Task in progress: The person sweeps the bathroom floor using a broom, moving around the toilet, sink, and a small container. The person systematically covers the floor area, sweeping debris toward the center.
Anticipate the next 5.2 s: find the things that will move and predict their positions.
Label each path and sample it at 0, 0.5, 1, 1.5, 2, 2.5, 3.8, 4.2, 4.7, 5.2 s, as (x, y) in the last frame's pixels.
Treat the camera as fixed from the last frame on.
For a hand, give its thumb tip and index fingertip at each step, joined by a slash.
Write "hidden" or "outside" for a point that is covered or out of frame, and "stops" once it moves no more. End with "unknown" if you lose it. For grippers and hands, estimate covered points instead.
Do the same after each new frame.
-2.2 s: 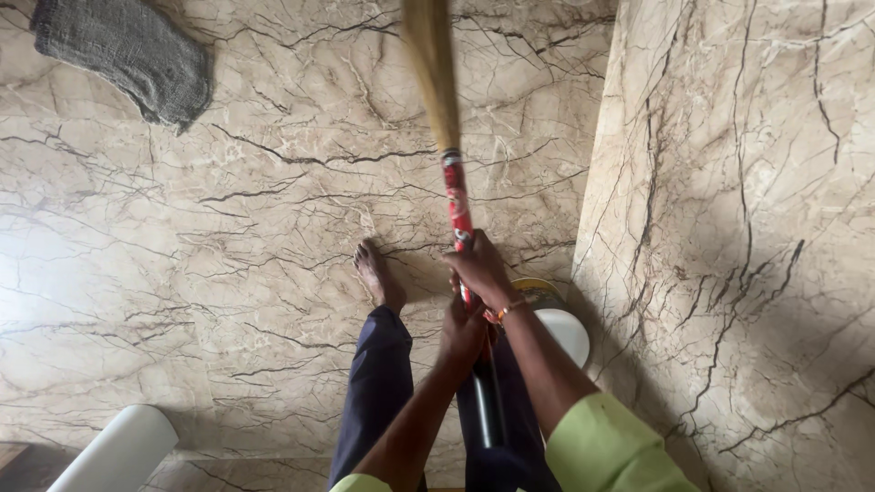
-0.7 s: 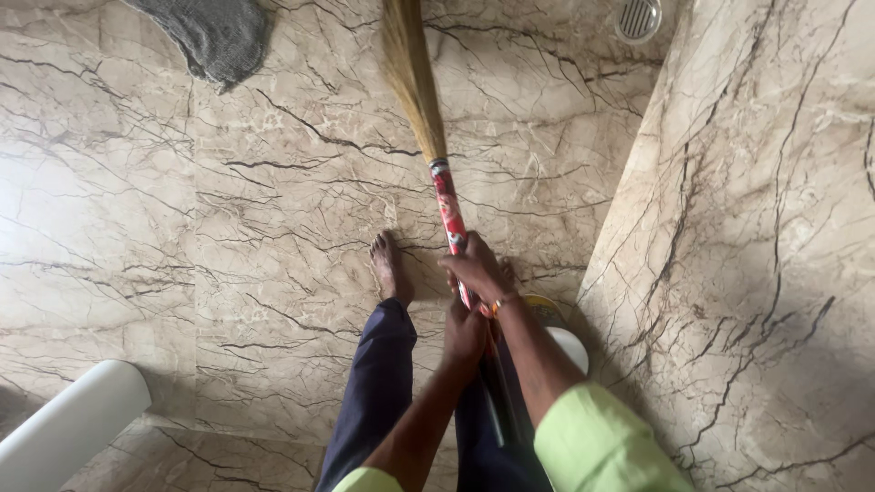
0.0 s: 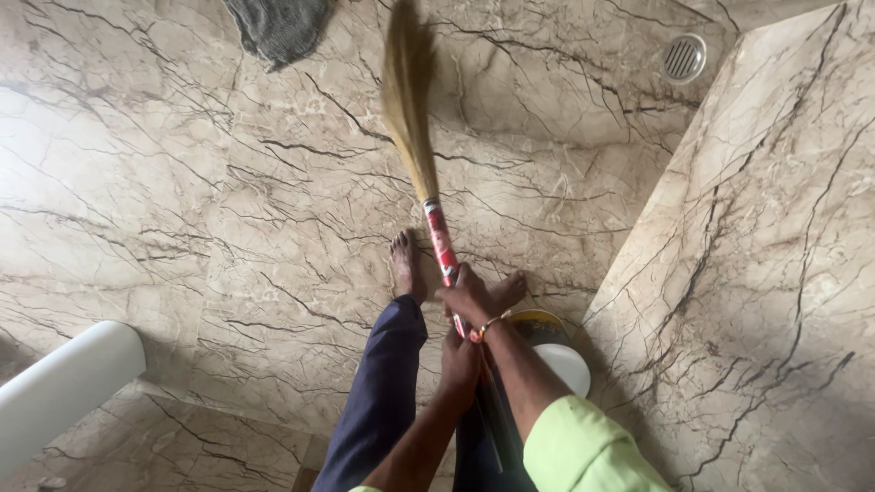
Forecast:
grass broom with red and black handle: (432, 208) (469, 193) (411, 206) (462, 182) (545, 113) (472, 112) (364, 35) (349, 24) (334, 63) (336, 29)
left hand: (481, 324)/(484, 320) (490, 320)/(489, 310) (478, 335)/(479, 326) (487, 309)/(490, 315) (550, 263)/(551, 262) (530, 242)/(532, 242) (438, 152)/(443, 166) (431, 163)/(424, 172) (421, 176)/(418, 184) (410, 140)/(413, 150)
right hand: (444, 291)/(457, 274) (459, 275)/(470, 269) (431, 300)/(448, 276) (451, 265)/(459, 260) (511, 214)/(527, 210) (481, 204)/(489, 187) (391, 132)/(402, 129) (375, 122)/(388, 120) (363, 133)/(377, 119) (360, 100)/(369, 75)

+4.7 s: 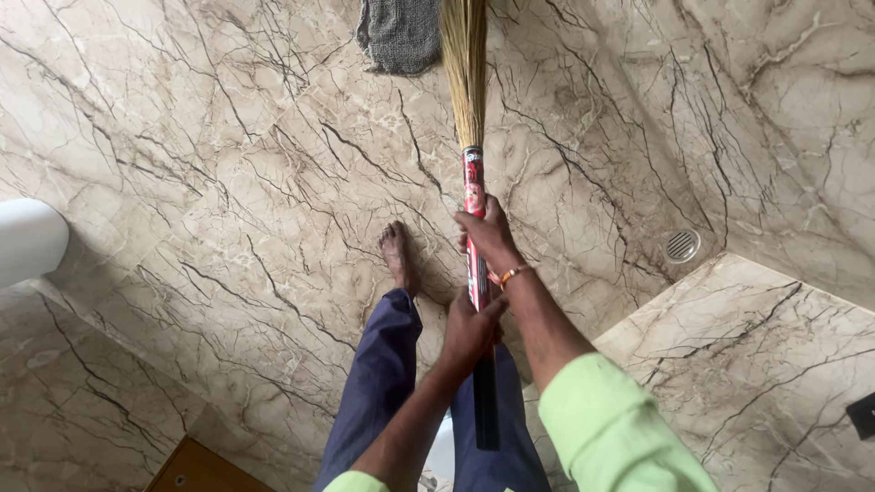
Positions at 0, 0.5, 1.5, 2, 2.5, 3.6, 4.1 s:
grass broom with red and black handle: (473, 156) (491, 132) (395, 142) (442, 162) (371, 147) (460, 73) (352, 37)
gray cloth rag: (402, 33) (402, 33) (329, 39) (233, 22) outside outside outside
left hand: (506, 300)/(494, 296) (512, 266)/(505, 268) (454, 263)/(455, 266) (496, 306)/(493, 300) (446, 274)/(450, 271) (493, 192)/(490, 204) (460, 134)/(460, 142)
right hand: (458, 215)/(472, 206) (469, 187)/(485, 168) (403, 207)/(418, 170) (439, 230)/(461, 190) (389, 214)/(404, 172) (451, 142)/(471, 115) (384, 113)/(390, 73)

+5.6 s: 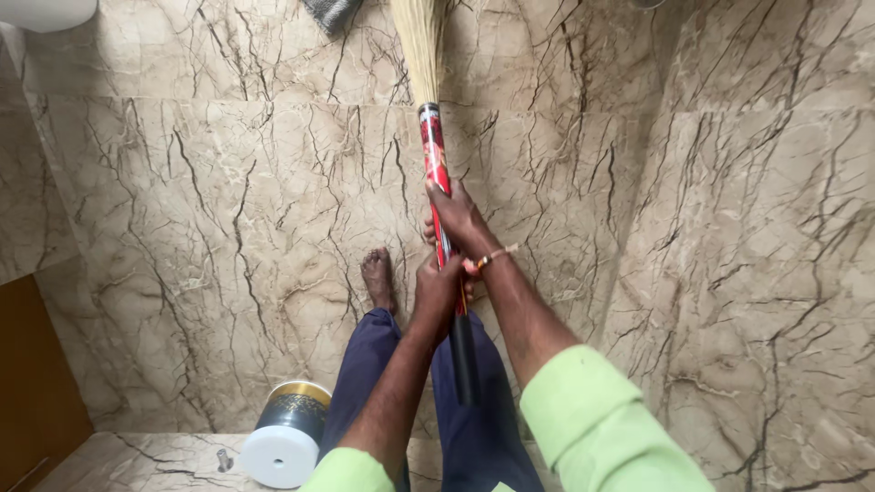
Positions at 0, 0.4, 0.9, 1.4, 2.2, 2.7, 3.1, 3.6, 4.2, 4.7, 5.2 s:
grass broom with red and black handle: (429, 112) (467, 205) (442, 185) (401, 227) (331, 244) (332, 282) (390, 260) (320, 219) (317, 166) (255, 225) (187, 215)
left hand: (461, 260)/(465, 264) (468, 333)/(465, 338) (447, 336)/(446, 336) (402, 360)/(402, 361) (361, 374)/(362, 377) (407, 401)/(423, 393) (447, 314)/(457, 318) (400, 271)/(403, 268) (390, 225)/(399, 225) (332, 250)/(341, 248) (271, 252)/(280, 246)
right hand: (429, 182)/(436, 191) (456, 260)/(459, 264) (434, 256)/(438, 263) (394, 283)/(399, 290) (335, 304)/(348, 303) (364, 352)/(383, 320) (440, 326)/(455, 331) (382, 291)/(404, 281) (376, 251)/(399, 244) (313, 276)/(334, 263) (265, 278)/(281, 254)

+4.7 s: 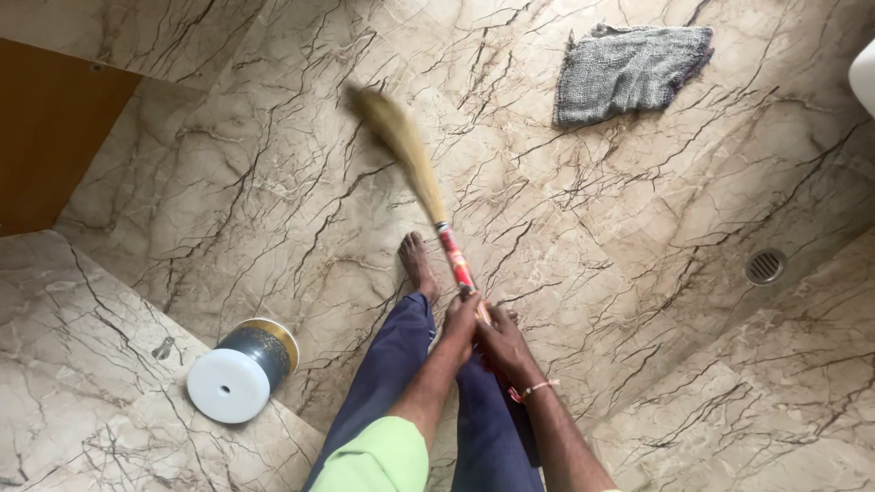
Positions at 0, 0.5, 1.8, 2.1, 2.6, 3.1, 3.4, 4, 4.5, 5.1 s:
grass broom with red and black handle: (443, 231) (413, 191) (429, 161) (402, 161) (419, 141) (325, 135) (354, 90) (387, 81) (400, 113) (478, 61)
left hand: (482, 293)/(481, 292) (458, 271)/(454, 264) (455, 244)/(449, 242) (432, 248)/(430, 248) (438, 224)/(433, 221) (374, 207)/(376, 210) (390, 166)/(390, 172) (413, 160)/(408, 166) (444, 195)/(439, 199) (501, 161)/(490, 164)
right hand: (479, 315)/(484, 308) (449, 292)/(458, 274) (434, 258)/(439, 258) (416, 268)/(436, 257) (416, 236)/(419, 237) (366, 227)/(380, 220) (374, 182)/(376, 188) (401, 175)/(400, 182) (432, 209)/(432, 210) (491, 174)/(490, 176)

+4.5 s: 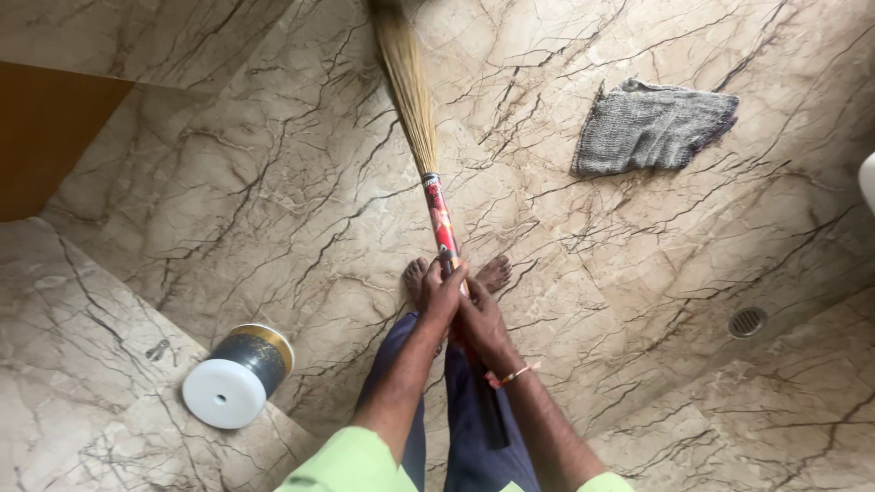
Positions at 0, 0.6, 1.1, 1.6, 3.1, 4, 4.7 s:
grass broom with red and black handle: (431, 180) (516, 144) (544, 100) (534, 45) (547, 55) outside outside
left hand: (466, 265)/(459, 264) (528, 245)/(514, 239) (545, 203)/(536, 201) (532, 156)/(526, 161) (528, 161)/(520, 164) (606, 66)/(593, 82) (626, 48)/(604, 62)
right hand: (457, 290)/(454, 282) (520, 266)/(515, 258) (531, 222)/(530, 214) (520, 171)/(529, 168) (512, 171)/(520, 172) (613, 73)/(606, 85) (630, 60)/(627, 66)

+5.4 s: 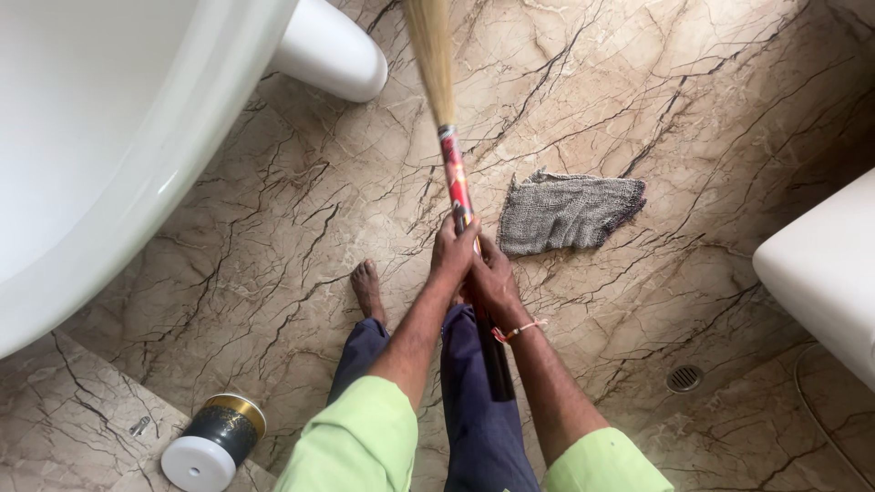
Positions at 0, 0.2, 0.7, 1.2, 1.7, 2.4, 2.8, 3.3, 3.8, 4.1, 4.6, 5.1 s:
grass broom with red and black handle: (447, 133) (454, 158) (450, 160) (479, 182) (476, 241) (459, 302) (459, 328) (520, 318) (541, 331) (501, 338) (542, 342) (508, 420)
left hand: (477, 222)/(470, 220) (480, 238)/(470, 234) (484, 247)/(475, 241) (493, 276)/(485, 266) (477, 319)/(466, 304) (469, 377)/(463, 368) (496, 395)/(487, 385) (547, 398)/(537, 385) (557, 404)/(545, 390) (544, 406)/(532, 394) (567, 412)/(551, 397) (551, 467)/(540, 456)
right hand: (469, 248)/(477, 236) (470, 263)/(474, 254) (476, 272)/(480, 259) (478, 302)/(483, 290) (457, 346)/(458, 337) (451, 411)/(452, 399) (490, 427)/(490, 408) (546, 436)/(545, 410) (550, 441)/(546, 422) (543, 447)/(539, 423) (562, 462)/(558, 441) outside

